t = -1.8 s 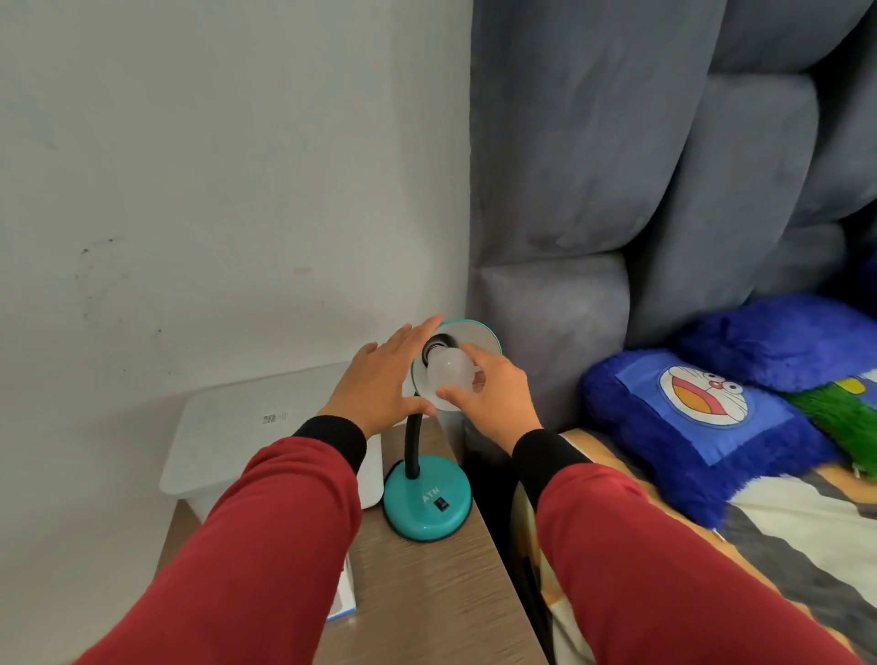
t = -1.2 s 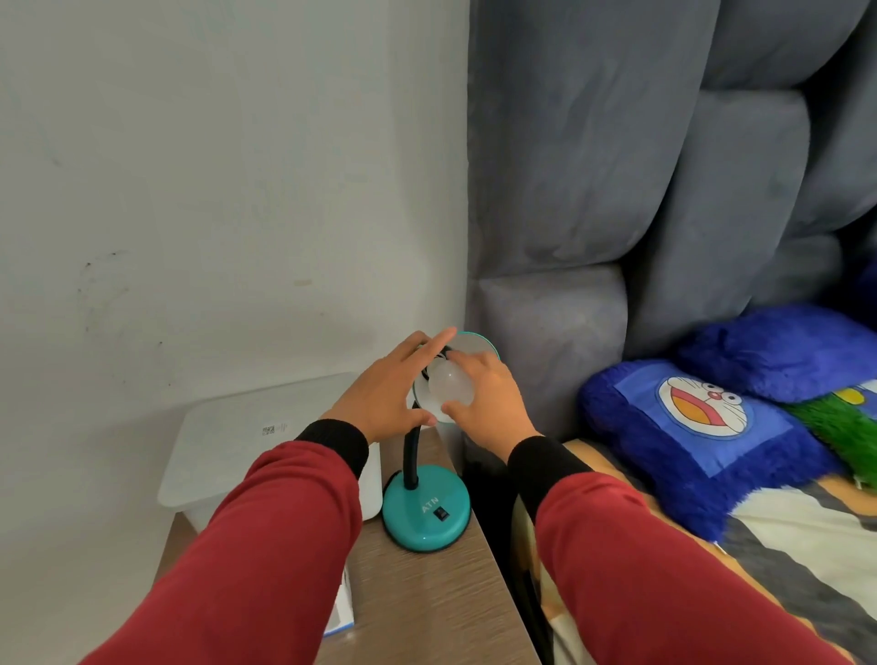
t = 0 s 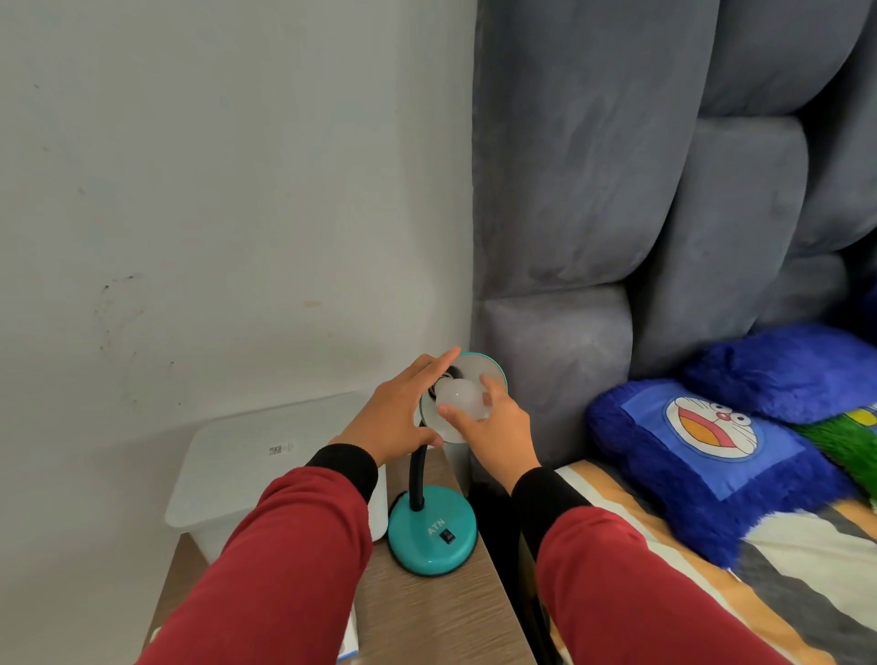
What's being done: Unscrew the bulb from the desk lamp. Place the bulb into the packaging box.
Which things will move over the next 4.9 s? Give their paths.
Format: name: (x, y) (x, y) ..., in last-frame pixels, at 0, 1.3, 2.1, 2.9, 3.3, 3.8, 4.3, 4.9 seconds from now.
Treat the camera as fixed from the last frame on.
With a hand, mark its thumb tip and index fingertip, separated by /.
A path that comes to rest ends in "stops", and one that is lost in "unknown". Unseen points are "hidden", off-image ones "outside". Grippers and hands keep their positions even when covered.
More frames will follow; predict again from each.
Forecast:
white light bulb: (458, 398) (458, 399) (461, 397) (463, 397) (467, 392) (469, 396) (481, 393) (480, 453)
left hand: (447, 442)/(457, 343) (448, 440)/(457, 343) (447, 438)/(457, 343) (447, 439)/(457, 342) (446, 438)/(457, 342) (447, 439)/(458, 342) (449, 441)/(448, 335) (357, 482)/(326, 463)
right hand: (440, 408)/(479, 371) (443, 415)/(467, 376) (444, 416)/(468, 372) (447, 414)/(475, 364) (456, 419)/(469, 362) (459, 418)/(479, 368) (466, 415)/(495, 365) (458, 455)/(496, 424)

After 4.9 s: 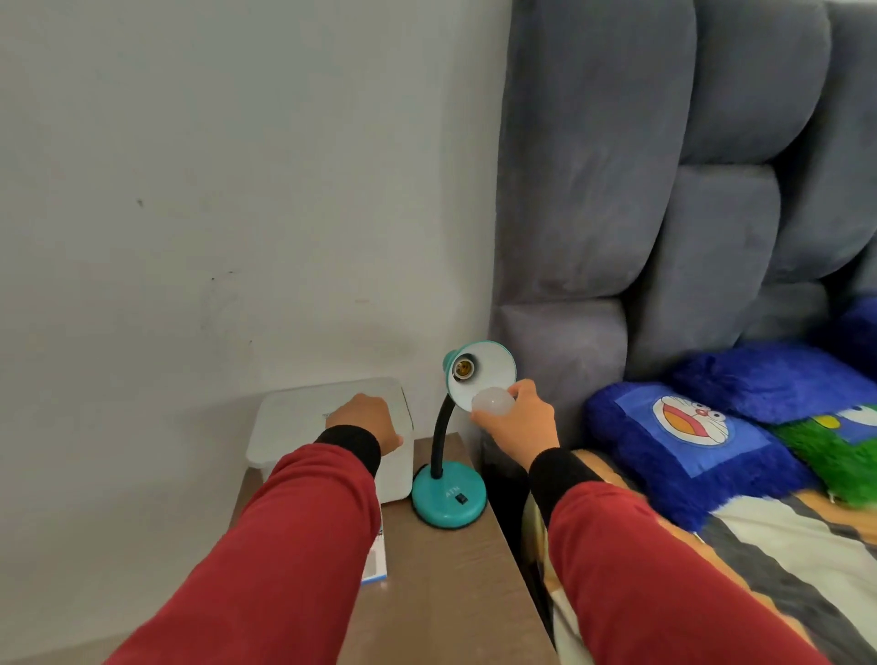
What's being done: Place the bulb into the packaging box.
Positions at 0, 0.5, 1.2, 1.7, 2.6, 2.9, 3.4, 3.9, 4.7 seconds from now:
white light bulb: (492, 403) (435, 465) (409, 535) (415, 546) (433, 531) stops
white light bulb: hidden hidden hidden hidden hidden (355, 525) (355, 525) (355, 523) (353, 502)
blue and white bulb packaging box: (374, 555) (374, 555) (360, 540) stops
left hand: (397, 431)/(373, 418) (344, 496)/(322, 480) (370, 544)/(346, 492) (367, 542)/(346, 493) (366, 546)/(345, 497) (364, 550)/(339, 476) (362, 548)/(337, 459) stops
right hand: (475, 412)/(505, 394) (426, 480)/(446, 454) (409, 551)/(420, 520) (407, 576)/(423, 532) (368, 530)/(376, 496) (369, 493)/(376, 488) (358, 485)/(378, 468) (351, 536)/(363, 499) (351, 490)/(359, 461)

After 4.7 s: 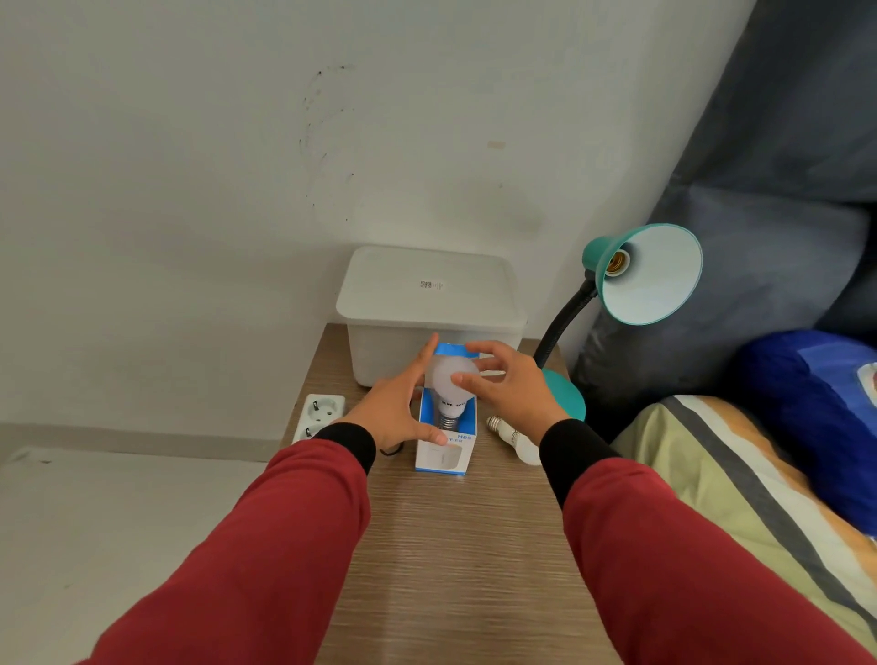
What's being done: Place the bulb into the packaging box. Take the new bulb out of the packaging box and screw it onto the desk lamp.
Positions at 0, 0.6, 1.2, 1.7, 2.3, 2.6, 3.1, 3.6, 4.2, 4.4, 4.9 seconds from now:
white light bulb: (452, 387) (501, 355) (499, 375) (495, 382) (510, 385) (540, 349) (683, 261) (693, 261) (667, 273) stops
left hand: (449, 441)/(432, 336) (450, 445)/(443, 356) (445, 428)/(447, 407) (448, 428)/(448, 408) (438, 414)/(422, 399) (446, 375)/(430, 353) (577, 277)/(555, 243) (614, 287)/(664, 204) (603, 286)/(678, 212) stops
right hand: (453, 374)/(464, 344) (521, 335)/(517, 316) (504, 359)/(519, 335) (484, 375)/(508, 355) (496, 384)/(518, 352) (521, 365)/(542, 322) (655, 284)/(683, 235) (671, 264)/(704, 237) (636, 273)/(684, 258) (631, 267)/(670, 244) (644, 259)/(677, 249)

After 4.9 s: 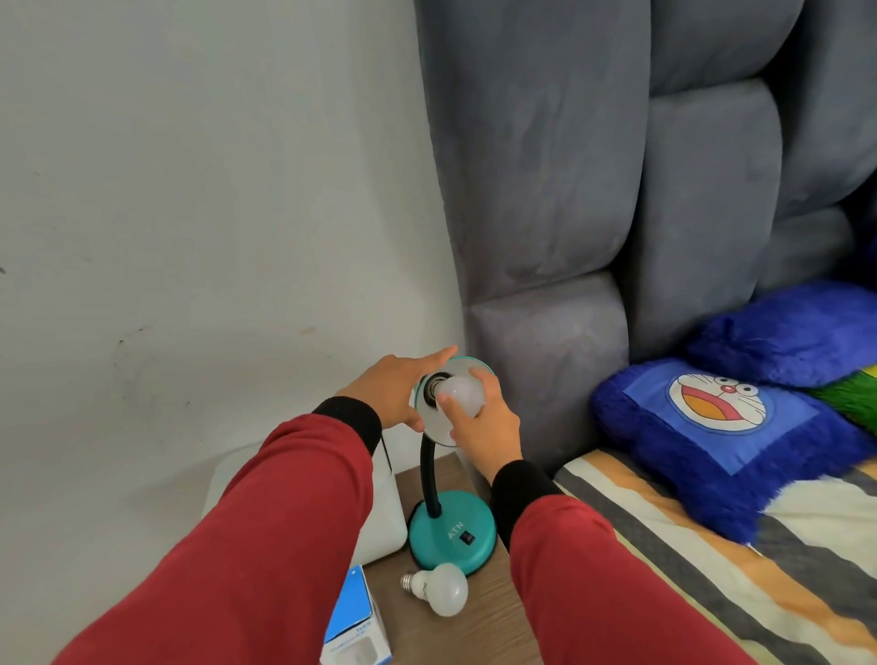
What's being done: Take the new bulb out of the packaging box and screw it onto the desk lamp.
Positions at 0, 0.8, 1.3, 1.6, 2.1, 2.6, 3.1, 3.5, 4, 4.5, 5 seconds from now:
right hand: (437, 396)/(468, 369) (433, 396)/(472, 383) (434, 400)/(471, 371) (434, 396)/(469, 384) (432, 402)/(464, 397) (430, 390)/(456, 405) (434, 396)/(458, 402) (428, 387)/(447, 408) (436, 397)/(458, 405) (436, 395)/(461, 400) (435, 401)/(473, 375)

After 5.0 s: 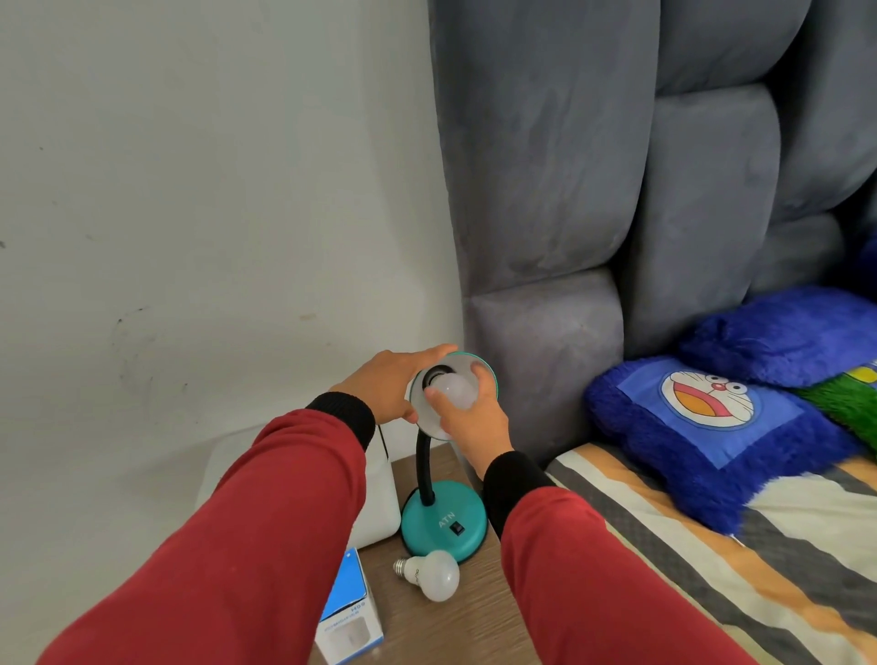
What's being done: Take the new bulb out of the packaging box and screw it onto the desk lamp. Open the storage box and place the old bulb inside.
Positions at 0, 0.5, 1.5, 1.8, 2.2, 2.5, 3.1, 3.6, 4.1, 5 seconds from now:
white storage box lid: (229, 452) (229, 452) (229, 452) (229, 452) (229, 452) (229, 452) (267, 458) (262, 436) (238, 578) outside
left hand: (418, 415)/(450, 340) (414, 414)/(451, 339) (347, 461)/(322, 432) (246, 506)/(213, 481) (175, 531)/(145, 516) (220, 498)/(190, 490) (247, 495)/(222, 458) (237, 472)/(207, 436) (198, 625)/(160, 562) outside
right hand: (435, 389)/(472, 365) (433, 388)/(462, 380) (449, 442)/(457, 405) (369, 471)/(398, 443) (321, 468)/(352, 439) (335, 446)/(354, 421) (331, 452)/(363, 423) (326, 436)/(357, 405) (331, 549)/(375, 501) outside

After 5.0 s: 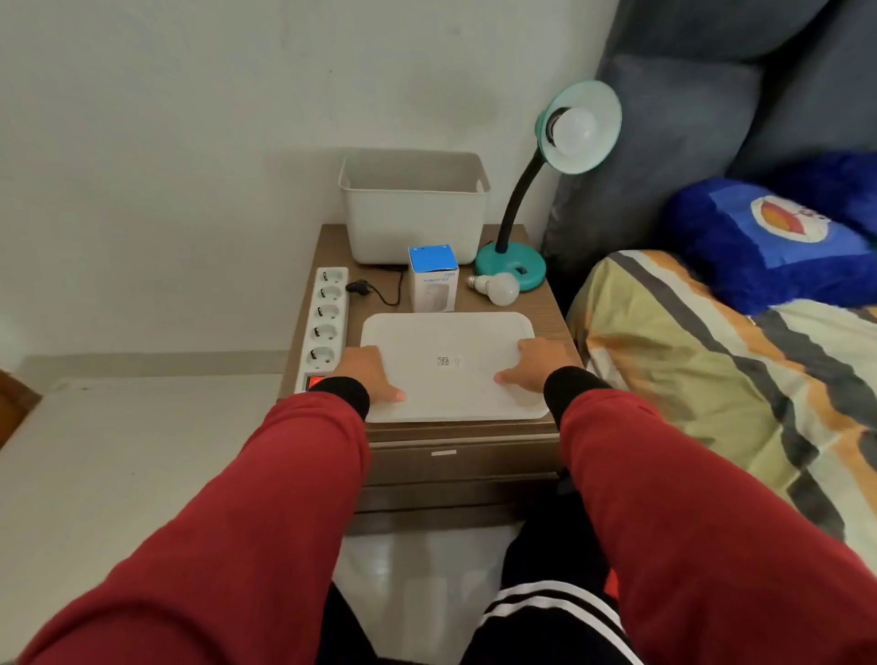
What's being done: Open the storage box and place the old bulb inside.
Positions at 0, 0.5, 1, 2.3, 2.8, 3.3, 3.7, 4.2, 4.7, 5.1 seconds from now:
white light bulb: (496, 287) (496, 287) (496, 287) (488, 285) (500, 196) (448, 150) (443, 188) stops
white storage box lid: (448, 363) (443, 367) (442, 370) (444, 385) stops
left hand: (407, 391)/(375, 359) (398, 393)/(369, 366) (398, 394)/(371, 369) (396, 292)/(378, 277) (389, 201)/(370, 189) (390, 138)/(379, 134) (400, 190)/(384, 185) (401, 201)/(388, 200) (389, 170)/(375, 163) (382, 223)/(359, 210)
right hand: (495, 371)/(522, 349) (484, 373)/(510, 353) (479, 383)/(508, 361) (487, 290)/(493, 274) (483, 187)/(508, 186) (436, 148)/(454, 146) (436, 175)/(448, 183) (436, 183)/(452, 192) (445, 164)/(460, 172) (473, 215)/(494, 210)

